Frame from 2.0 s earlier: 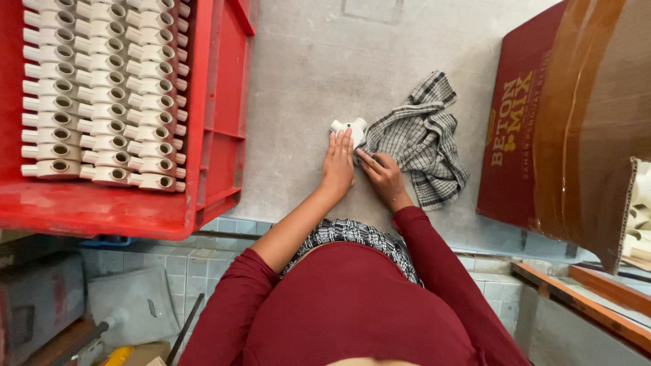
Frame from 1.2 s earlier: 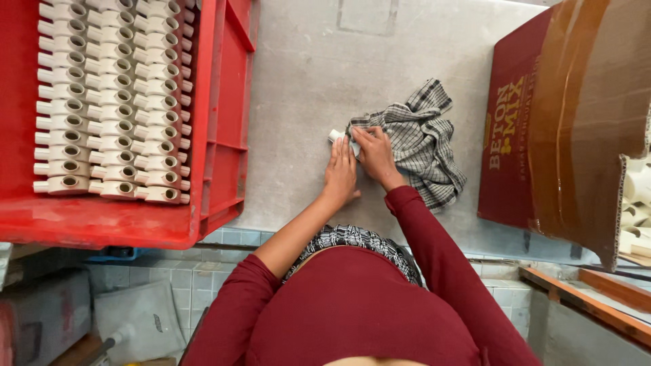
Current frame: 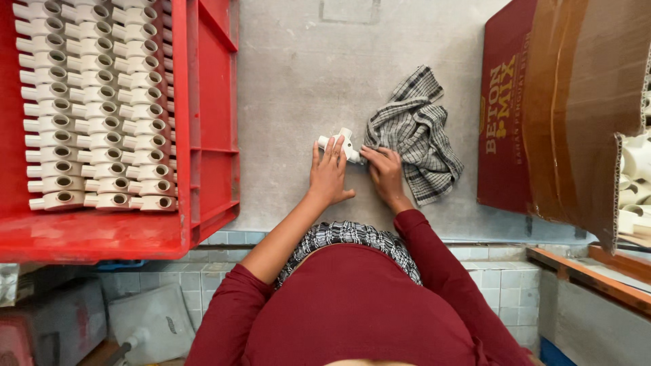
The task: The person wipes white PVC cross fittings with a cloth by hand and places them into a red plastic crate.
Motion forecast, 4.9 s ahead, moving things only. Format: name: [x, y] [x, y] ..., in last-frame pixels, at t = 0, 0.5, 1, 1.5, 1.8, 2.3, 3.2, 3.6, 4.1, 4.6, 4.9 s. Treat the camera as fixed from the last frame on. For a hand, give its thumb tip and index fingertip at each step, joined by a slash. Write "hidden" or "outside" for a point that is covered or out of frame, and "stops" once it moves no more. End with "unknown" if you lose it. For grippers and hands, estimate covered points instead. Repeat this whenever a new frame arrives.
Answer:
black and white checked cloth: [415, 135] [414, 135] [411, 139] [410, 141] [402, 139] [399, 136] [405, 140] [411, 137] stops
left hand: [354, 193]/[342, 151] [354, 192]/[342, 151] [352, 191]/[342, 152] [350, 188]/[340, 151] [356, 193]/[338, 151] [353, 197]/[339, 152] [339, 166]/[326, 139] [341, 166]/[328, 139] [340, 165]/[331, 135] [338, 167]/[332, 136] [338, 167]/[338, 138]
right hand: [370, 160]/[361, 151] [356, 152]/[353, 146] [361, 160]/[356, 155] [371, 145]/[366, 139] [343, 139]/[337, 128] [354, 154]/[347, 136] [346, 150]/[337, 134] [362, 152]/[358, 146] [342, 141]/[332, 126] [342, 149]/[334, 133] [365, 160]/[365, 155]

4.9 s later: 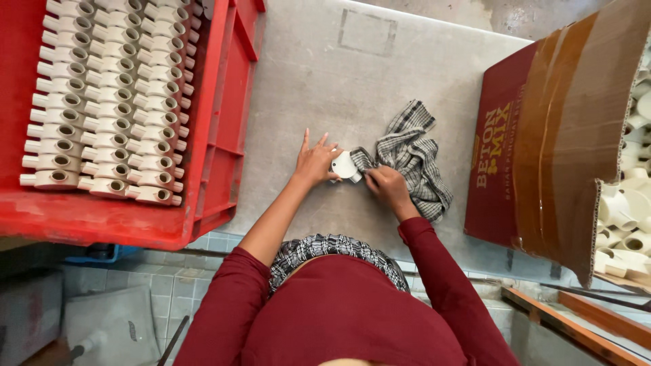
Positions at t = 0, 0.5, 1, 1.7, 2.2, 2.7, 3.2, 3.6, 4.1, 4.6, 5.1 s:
white PVC cross fitting: [345, 166] [341, 167] [342, 171] [345, 175] [343, 171] [344, 180] [349, 180] [348, 177] [345, 183] stops
black and white checked cloth: [409, 160] [400, 163] [407, 164] [413, 166] [414, 168] [404, 167] [407, 163] [406, 157] [407, 161] [408, 171] [412, 174]
left hand: [339, 180]/[342, 152] [338, 179]/[341, 146] [339, 187]/[346, 150] [331, 186]/[349, 146] [344, 193]/[338, 151] [341, 202]/[339, 172] [341, 201]/[342, 170] [341, 198]/[341, 169] [329, 197]/[340, 171] [348, 201]/[346, 165] [345, 195]/[345, 170]
right hand: [366, 176]/[366, 172] [340, 198]/[338, 176] [365, 191]/[360, 180] [375, 172]/[377, 170] [370, 157]/[374, 149] [350, 163]/[345, 156] [343, 159]/[343, 154] [354, 163]/[352, 152] [366, 161]/[367, 155] [360, 177]/[358, 171] [356, 177]/[353, 173]

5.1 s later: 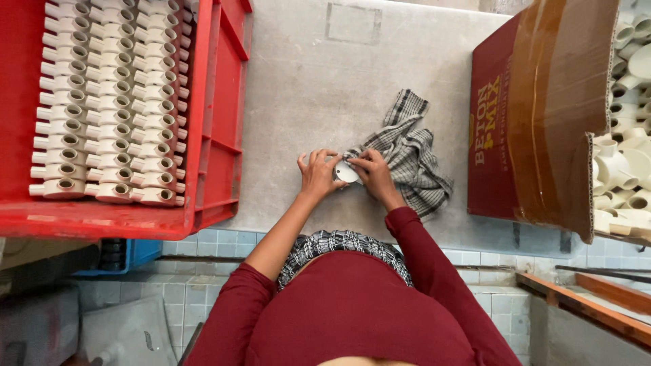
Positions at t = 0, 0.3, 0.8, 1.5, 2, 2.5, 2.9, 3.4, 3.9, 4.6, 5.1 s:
black and white checked cloth: [408, 156] [408, 147] [409, 149] [413, 148] [410, 147] [401, 147] [393, 149] [394, 149] [396, 146] [399, 150] [399, 153]
left hand: [344, 184]/[342, 159] [343, 187]/[341, 158] [344, 185]/[341, 158] [343, 185]/[341, 157] [345, 185]/[337, 149] [345, 183]/[316, 145] [343, 184]/[316, 147] [345, 184]/[319, 147] [344, 183]/[319, 145] [350, 182]/[343, 150] [347, 180]/[344, 150]
right hand: [353, 164]/[350, 161] [359, 141]/[359, 140] [361, 157]/[357, 152] [361, 155]/[362, 152] [355, 147]/[350, 148] [339, 161]/[337, 160] [329, 164]/[331, 160] [330, 166]/[333, 162] [340, 162]/[338, 155] [353, 163]/[349, 156] [355, 182]/[347, 174]

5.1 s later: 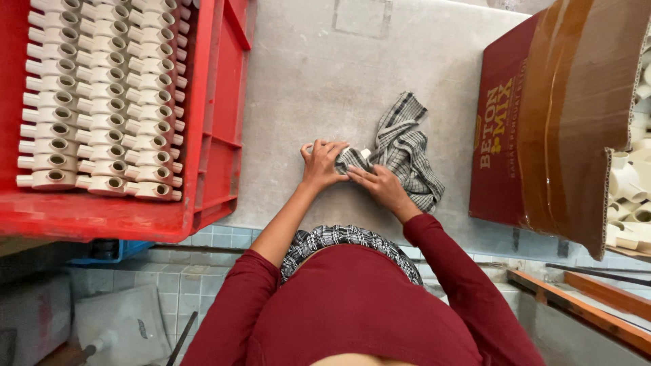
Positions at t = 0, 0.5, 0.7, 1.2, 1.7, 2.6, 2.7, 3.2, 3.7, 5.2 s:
white PVC cross fitting: [353, 161] [351, 163] [355, 164] [377, 164] [346, 166] stops
black and white checked cloth: [404, 153] [403, 156] [427, 161] [433, 170] [427, 166] [388, 161] [387, 161] [385, 162] [388, 164] [391, 163]
left hand: [349, 178]/[347, 147] [352, 179]/[348, 146] [353, 183]/[354, 142] [381, 189]/[386, 144] [337, 190]/[335, 148] [336, 184]/[335, 149] stops
right hand: [357, 180]/[349, 172] [377, 164]/[367, 149] [407, 165]/[400, 150] [403, 175]/[397, 163] [393, 168]/[393, 160] [347, 166]/[348, 155] [346, 165]/[347, 159] [341, 180]/[335, 175] [341, 163]/[338, 162] [339, 169]/[344, 168]

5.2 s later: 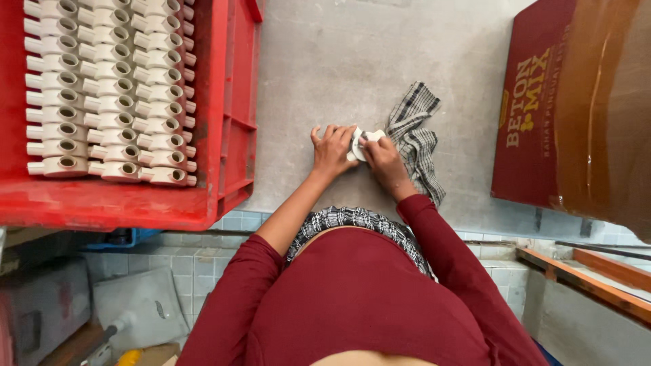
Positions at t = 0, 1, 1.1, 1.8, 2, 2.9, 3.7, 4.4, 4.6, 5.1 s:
black and white checked cloth: [415, 140] [419, 141] [418, 141] [414, 139] [414, 140] [418, 140] [416, 136] [416, 142] [416, 143] [436, 145]
right hand: [359, 147]/[365, 146] [380, 152]/[383, 148] [380, 142]/[383, 136] [364, 139]/[366, 135] [378, 149]/[382, 151] [364, 146]/[369, 149] [387, 139]/[390, 142] [370, 167]/[377, 168] [377, 168]/[382, 170] [406, 139]/[408, 136]

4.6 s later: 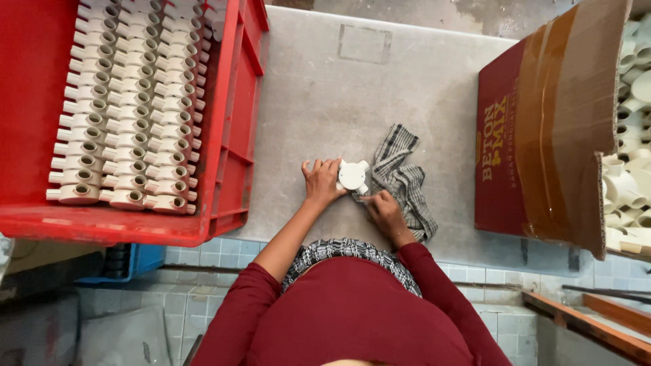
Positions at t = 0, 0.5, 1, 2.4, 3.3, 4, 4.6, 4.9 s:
black and white checked cloth: [399, 179] [417, 181] [413, 174] [415, 178] [415, 177] [401, 171] stops
left hand: [344, 191]/[340, 161] [344, 191]/[340, 160] [345, 191]/[341, 160] [344, 189]/[339, 158] [348, 184]/[340, 152] [350, 226]/[345, 184] stops
right hand: [364, 202]/[369, 203] [390, 176]/[392, 173] [369, 152]/[365, 148] [378, 159]/[379, 154] [360, 162]/[357, 156] [359, 151]/[359, 146] [342, 156]/[340, 151] [356, 167]/[354, 162]

